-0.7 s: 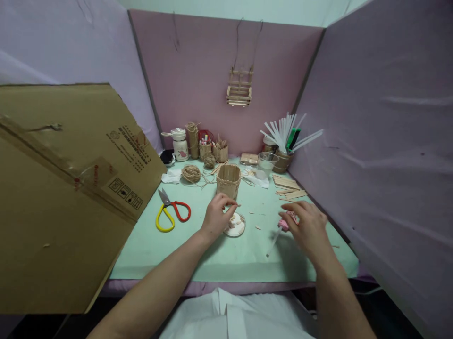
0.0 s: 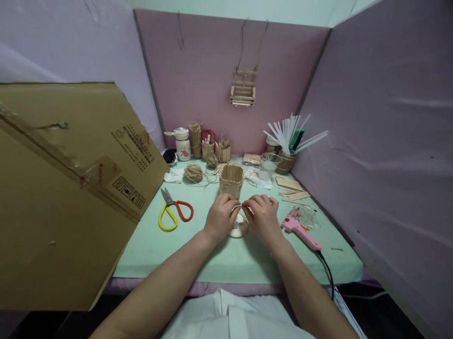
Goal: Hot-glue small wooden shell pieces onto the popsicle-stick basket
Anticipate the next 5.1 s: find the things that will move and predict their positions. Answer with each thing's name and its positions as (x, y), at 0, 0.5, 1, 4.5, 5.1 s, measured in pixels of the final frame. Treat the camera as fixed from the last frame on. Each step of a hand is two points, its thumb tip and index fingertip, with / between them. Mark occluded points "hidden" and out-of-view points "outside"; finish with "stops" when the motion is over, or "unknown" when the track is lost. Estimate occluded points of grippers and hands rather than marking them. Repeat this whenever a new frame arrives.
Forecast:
small wooden shell piece: (241, 206) (242, 193) (239, 189) (238, 185) hidden
left hand: (239, 206)/(240, 204) (231, 200)/(221, 172) (237, 196)/(227, 170) (240, 193)/(229, 178) (238, 192)/(230, 178)
right hand: (244, 204)/(243, 208) (243, 192)/(243, 195) (240, 188)/(240, 189) (242, 183)/(243, 186) (246, 182)/(253, 173)

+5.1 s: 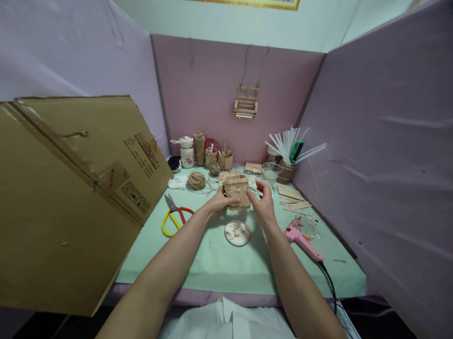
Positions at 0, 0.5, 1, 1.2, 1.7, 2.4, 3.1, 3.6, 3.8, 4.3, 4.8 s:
left hand: (241, 200)/(233, 185) (239, 209)/(229, 181) (236, 204)/(229, 176) (237, 202)/(229, 176) (237, 202)/(229, 176) (225, 186)/(218, 174) (220, 196)/(221, 193) (222, 198)/(225, 196) (224, 199)/(226, 197) (245, 213)/(239, 210) (241, 212)/(239, 206)
right hand: (248, 190)/(256, 182) (246, 197)/(255, 185) (241, 201)/(254, 179) (241, 200)/(254, 179) (240, 200)/(253, 180) (259, 203)/(256, 205) (254, 211)/(249, 209) (239, 223)/(237, 229) (239, 215)/(237, 220) (244, 209)/(242, 212) (244, 210)/(243, 212)

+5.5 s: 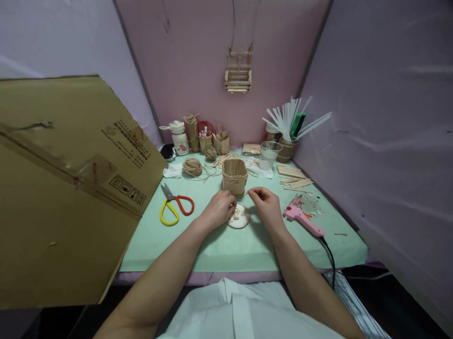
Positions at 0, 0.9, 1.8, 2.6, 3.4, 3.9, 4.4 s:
left hand: (233, 205)/(236, 208) (240, 198)/(236, 194) (243, 199)/(238, 192) (244, 199)/(240, 197) (244, 199)/(237, 192) (232, 203)/(239, 201) (234, 209)/(236, 212)
right hand: (249, 191)/(248, 192) (243, 195)/(243, 198) (242, 196)/(242, 199) (243, 196)/(242, 199) (242, 196)/(242, 199) (246, 193)/(247, 196) (246, 194)/(247, 196)

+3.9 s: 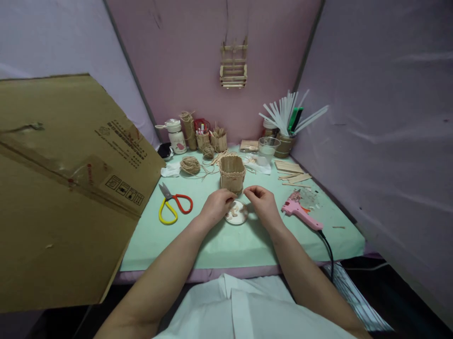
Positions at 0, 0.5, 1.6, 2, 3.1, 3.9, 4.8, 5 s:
left hand: (231, 200)/(237, 198) (232, 206)/(234, 209) (236, 198)/(238, 199) (236, 195)/(239, 197) (240, 191)/(236, 188) (245, 193)/(237, 189) (233, 199)/(237, 198) (240, 204)/(243, 204)
right hand: (244, 190)/(245, 193) (244, 190)/(244, 192) (243, 192)/(243, 195) (241, 194)/(241, 197) (242, 193)/(242, 195) (242, 192)/(243, 194) (253, 185)/(252, 186) (252, 185)/(251, 187)

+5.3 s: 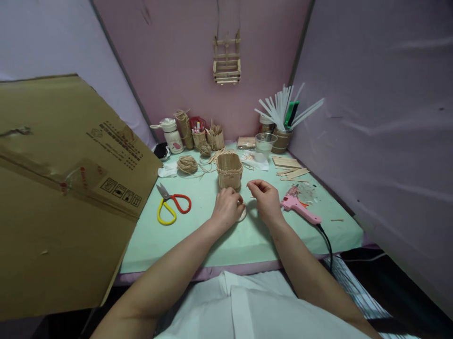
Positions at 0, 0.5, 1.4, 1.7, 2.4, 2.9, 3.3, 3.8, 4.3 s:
small wooden shell piece: (247, 185) (242, 188) (240, 190) (240, 191) (240, 189) (242, 201) hidden hidden hidden
small wooden shell piece: hidden (236, 196) (238, 192) (238, 193) (233, 189) (230, 186) (230, 187) stops
left hand: (243, 203)/(242, 204) (237, 197)/(237, 196) (242, 193)/(235, 187) (242, 194)/(235, 186) (236, 188)/(230, 184) stops
right hand: (248, 182)/(248, 184) (243, 186)/(243, 188) (240, 190)/(240, 193) (240, 191)/(240, 193) (241, 189)/(240, 191) (245, 200)/(242, 203) (244, 204)/(242, 210) (245, 203)/(243, 208) (237, 192)/(238, 196)

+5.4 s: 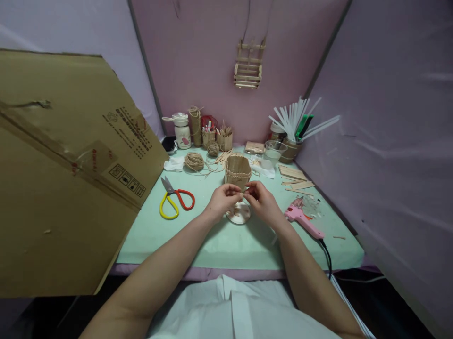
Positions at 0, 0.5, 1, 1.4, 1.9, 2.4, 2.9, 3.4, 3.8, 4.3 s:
pink hot glue gun: (302, 219) (302, 219) (302, 219) (302, 219) (302, 219) (302, 219) (302, 219) (302, 219) (290, 216) (297, 215)
small wooden shell piece: (242, 194) (243, 193) (242, 193) (243, 194) (243, 195) (243, 193) (244, 195) (244, 196) (242, 192) (230, 183)
small wooden shell piece: (245, 194) (246, 191) (246, 192) (246, 194) (246, 194) (246, 192) (247, 195) (255, 225) (255, 231) (255, 231)
left hand: (246, 196)/(240, 191) (246, 194)/(238, 189) (247, 192)/(239, 190) (248, 194)/(239, 190) (249, 195)/(240, 190) (247, 192)/(237, 189) (248, 194)/(242, 194) (247, 194)/(243, 195) (245, 191)/(240, 190) (231, 182)/(227, 181)
right hand: (245, 194)/(245, 187) (246, 190)/(248, 187) (246, 192)/(244, 191) (247, 194)/(247, 194) (245, 193)/(245, 194) (247, 192)/(246, 195) (247, 193)/(247, 197) (258, 221)/(258, 228) (285, 213)/(284, 212) (294, 217)/(302, 218)

